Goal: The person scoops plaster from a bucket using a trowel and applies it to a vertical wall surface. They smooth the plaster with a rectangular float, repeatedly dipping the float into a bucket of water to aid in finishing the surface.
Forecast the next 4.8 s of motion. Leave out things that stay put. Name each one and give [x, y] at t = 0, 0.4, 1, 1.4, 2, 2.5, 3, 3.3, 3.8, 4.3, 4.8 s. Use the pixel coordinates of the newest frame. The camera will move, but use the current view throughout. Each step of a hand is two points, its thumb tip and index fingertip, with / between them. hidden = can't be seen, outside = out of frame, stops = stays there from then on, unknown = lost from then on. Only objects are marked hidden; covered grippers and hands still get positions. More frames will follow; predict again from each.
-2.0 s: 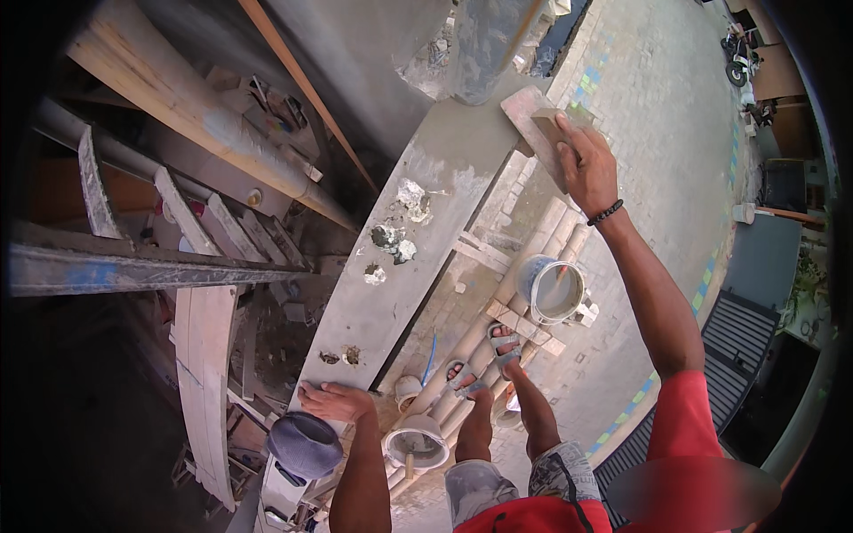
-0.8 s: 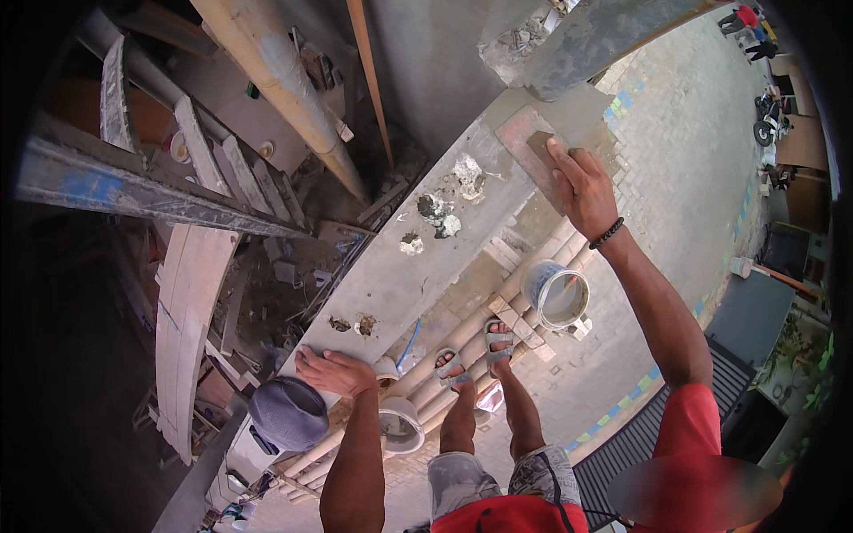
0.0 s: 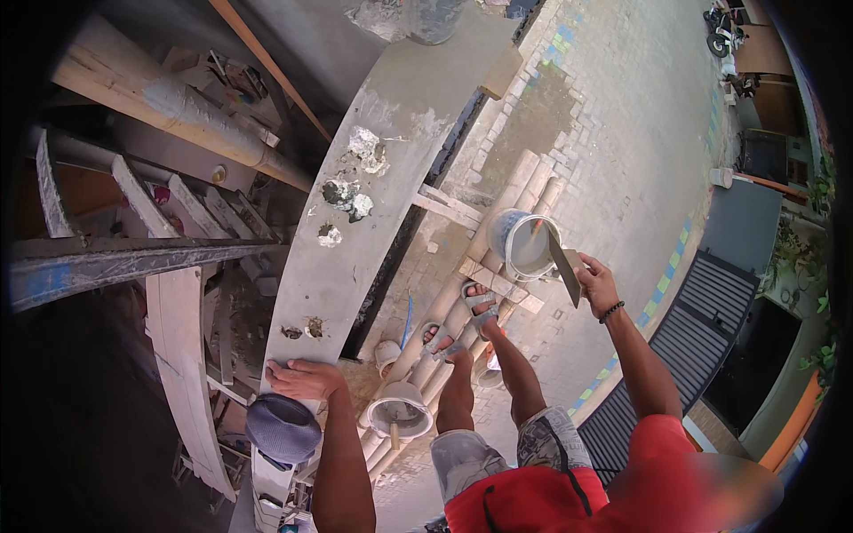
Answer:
rectangular plastering float: [564, 269] [532, 263] [559, 271] [575, 262] [522, 216] [477, 144] [482, 142] [487, 132] [478, 125] [470, 120] [463, 153]
right hand: [574, 267]/[573, 257] [536, 255]/[539, 250] [558, 280]/[565, 258] [588, 264]/[579, 256] [535, 239]/[539, 198] [499, 156]/[474, 112] [484, 158]/[467, 117] [489, 144]/[475, 101] [475, 133]/[467, 96] [471, 123]/[464, 91] [466, 161]/[454, 126]

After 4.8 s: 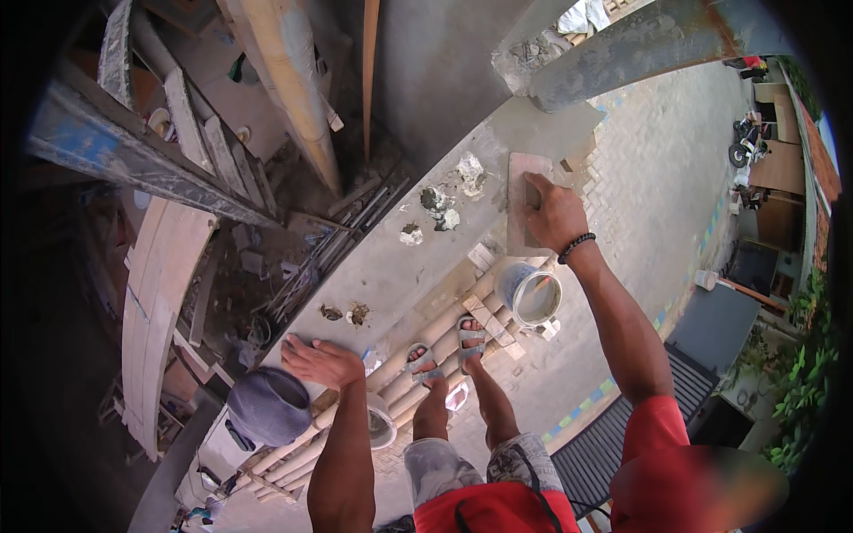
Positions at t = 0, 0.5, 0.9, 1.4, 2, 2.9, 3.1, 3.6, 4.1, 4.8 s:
rectangular plastering float: [529, 204] [513, 225] [524, 214] [563, 153] [532, 192] [512, 192] [558, 176] [536, 165] [583, 147] [580, 136]
right hand: [530, 212]/[528, 180] [526, 213]/[523, 182] [535, 207]/[534, 177] [570, 143]/[575, 132] [539, 197]/[537, 169] [523, 193]/[513, 164] [561, 180]/[559, 151] [536, 179]/[538, 155] [586, 144]/[591, 129] [582, 132]/[587, 120]

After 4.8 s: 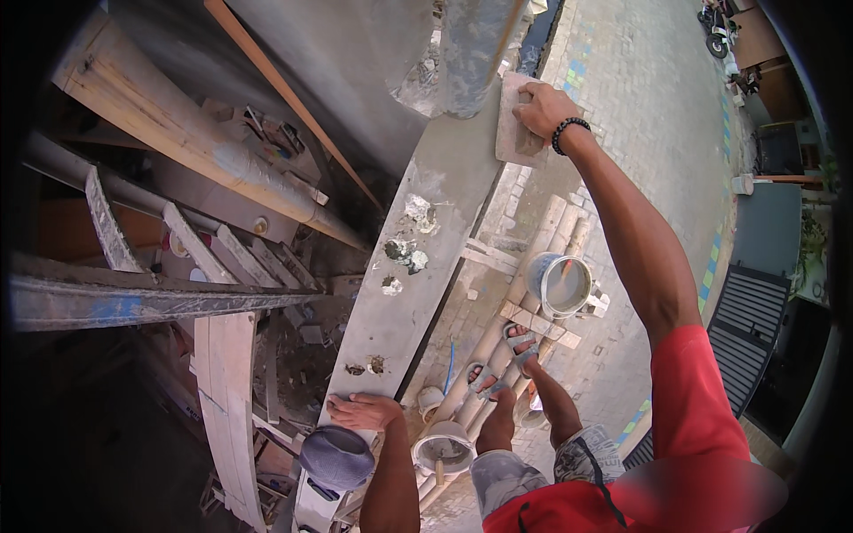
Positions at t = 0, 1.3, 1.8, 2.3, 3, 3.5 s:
rectangular plastering float: [521, 120] [515, 165] [482, 194] [538, 148] [548, 125] [503, 217]
right hand: [518, 115]/[522, 100] [509, 169]/[512, 144] [491, 204]/[469, 184] [545, 141]/[538, 118] [547, 121]/[544, 102] [509, 206]/[506, 185]

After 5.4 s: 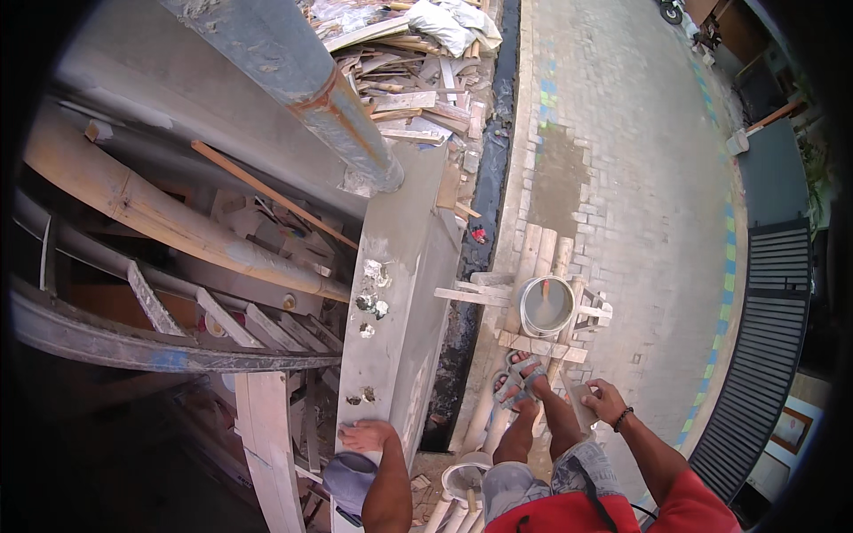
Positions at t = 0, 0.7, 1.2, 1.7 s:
rectangular plastering float: [580, 400] [618, 389] [626, 380] [638, 392]
left hand: [354, 422]/[339, 426] [389, 435]/[364, 435] [477, 457]/[461, 448] [425, 432]/[404, 411]
right hand: [584, 401]/[588, 387] [625, 379]/[620, 377] [633, 369]/[628, 367] [647, 383]/[639, 383]

